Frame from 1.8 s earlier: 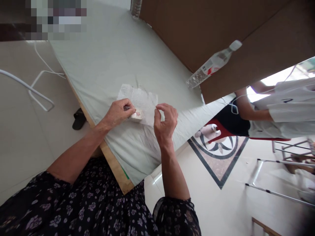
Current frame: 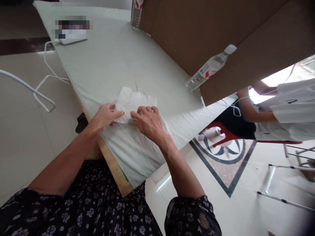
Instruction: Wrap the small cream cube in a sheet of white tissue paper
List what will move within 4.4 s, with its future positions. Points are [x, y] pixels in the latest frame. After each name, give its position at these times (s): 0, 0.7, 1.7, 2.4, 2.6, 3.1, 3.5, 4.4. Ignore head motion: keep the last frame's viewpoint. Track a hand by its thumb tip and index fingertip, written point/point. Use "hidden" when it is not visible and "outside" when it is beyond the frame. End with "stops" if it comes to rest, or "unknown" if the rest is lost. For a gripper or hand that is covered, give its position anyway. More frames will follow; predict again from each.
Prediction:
white tissue paper sheet: [135, 104] [139, 103] [144, 109] [142, 105] [139, 106] [139, 106] stops
left hand: [124, 112]/[121, 109] [127, 112]/[124, 112] [135, 117]/[137, 117] [136, 119]/[138, 119] [135, 120]/[140, 115] [139, 119]/[134, 118] [137, 120]/[136, 113] [138, 120]/[142, 115]
right hand: [136, 118]/[133, 116] [136, 117]/[133, 116] [152, 120]/[159, 114] [140, 117]/[145, 103] [138, 122]/[143, 104] [145, 124]/[140, 106] [148, 110]/[149, 107] unknown

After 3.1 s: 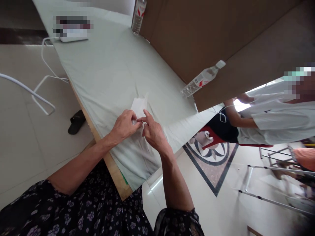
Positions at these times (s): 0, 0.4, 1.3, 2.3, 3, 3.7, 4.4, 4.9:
small cream cube with red print: hidden hidden hidden [131, 132] [138, 124] stops
white tissue paper sheet: [139, 109] [141, 113] [140, 111] [134, 128] [139, 120] stops
left hand: [139, 122]/[134, 121] [137, 123]/[136, 116] [138, 123]/[141, 118] [129, 131]/[138, 117] [139, 118]/[139, 111] [139, 119]/[137, 108] stops
right hand: [145, 127]/[141, 109] [148, 114]/[148, 111] unknown

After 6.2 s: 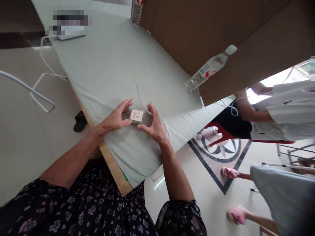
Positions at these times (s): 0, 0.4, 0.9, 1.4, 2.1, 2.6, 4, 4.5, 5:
white tissue paper sheet: [136, 117] [136, 112] [136, 113] [134, 112] [140, 111] [143, 106] stops
left hand: [131, 121]/[132, 99] [131, 118]/[133, 99] [131, 115]/[129, 99] [132, 112]/[131, 101] [135, 120]/[136, 101] [138, 124]/[139, 109] [124, 107]/[123, 109] [116, 105]/[116, 106] [122, 105]/[124, 101]
right hand: [136, 126]/[147, 104] [135, 119]/[142, 103] [143, 114]/[141, 112] [138, 108]/[137, 111] [147, 91]/[145, 94] [152, 74]/[150, 77] [159, 109]/[158, 115] [158, 108]/[158, 113] [157, 110]/[159, 106]

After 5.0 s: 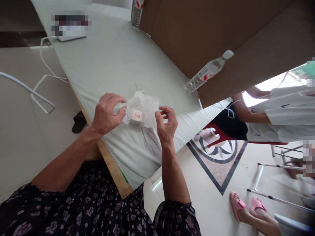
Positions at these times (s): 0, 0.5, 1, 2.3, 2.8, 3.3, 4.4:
small cream cube with red print: [137, 117] [137, 117] [136, 118] [170, 116] [170, 116] [146, 113] [138, 115]
left hand: [123, 107]/[125, 103] [130, 117]/[128, 113] [123, 128]/[121, 121] [122, 107]/[124, 105] [132, 124]/[134, 114] [132, 126]/[133, 106] [132, 127]/[134, 106]
right hand: [157, 112]/[159, 108] [144, 130]/[141, 126] [137, 123]/[137, 111] [139, 123]/[140, 116] [167, 117]/[176, 109] [145, 118]/[148, 106] [137, 121]/[137, 107]

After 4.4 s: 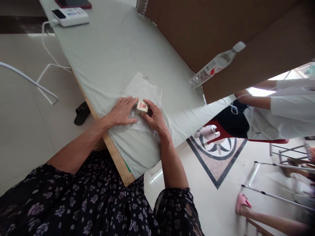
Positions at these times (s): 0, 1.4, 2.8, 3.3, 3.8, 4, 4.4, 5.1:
white tissue paper sheet: [141, 102] [141, 102] [142, 98] [143, 102] [142, 99] [141, 99] [140, 98] [149, 100]
left hand: [136, 120]/[138, 99] [133, 119]/[136, 113] [137, 106]/[137, 106] [138, 106]/[137, 107] [127, 105]/[128, 100] [123, 105]/[123, 98] [124, 103]/[119, 98] [139, 106]/[140, 106]
right hand: [141, 114]/[141, 100] [148, 117]/[145, 119] [147, 107]/[147, 111] [155, 107]/[153, 105] [135, 114]/[133, 108] [134, 113]/[133, 109] [134, 113]/[132, 110] [137, 115]/[136, 101]

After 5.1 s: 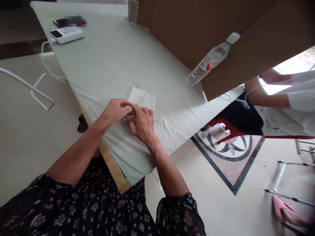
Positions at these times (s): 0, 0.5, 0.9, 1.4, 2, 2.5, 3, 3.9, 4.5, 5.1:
small cream cube with red print: [129, 112] [129, 112] [129, 112] hidden hidden hidden hidden hidden hidden [130, 121]
white tissue paper sheet: [142, 103] [143, 107] [144, 105] [143, 101] [142, 101] [140, 101] [141, 103] [141, 102] [139, 115] [137, 117]
left hand: [131, 110]/[133, 110] [133, 113]/[135, 111] [134, 112]/[133, 108] [136, 113]/[137, 112] [136, 112]/[138, 113] [138, 115]/[138, 109] [139, 115]/[140, 112] [140, 116]/[143, 111] [140, 115]/[136, 101] [131, 119]/[137, 109]
right hand: [131, 119]/[129, 105] [153, 122]/[159, 115] [144, 113]/[156, 104] [142, 111]/[151, 99] [140, 111]/[147, 99] [142, 117]/[142, 102] [146, 111]/[147, 100] [139, 99]/[144, 100] [138, 114]/[135, 113] [137, 116]/[134, 111]

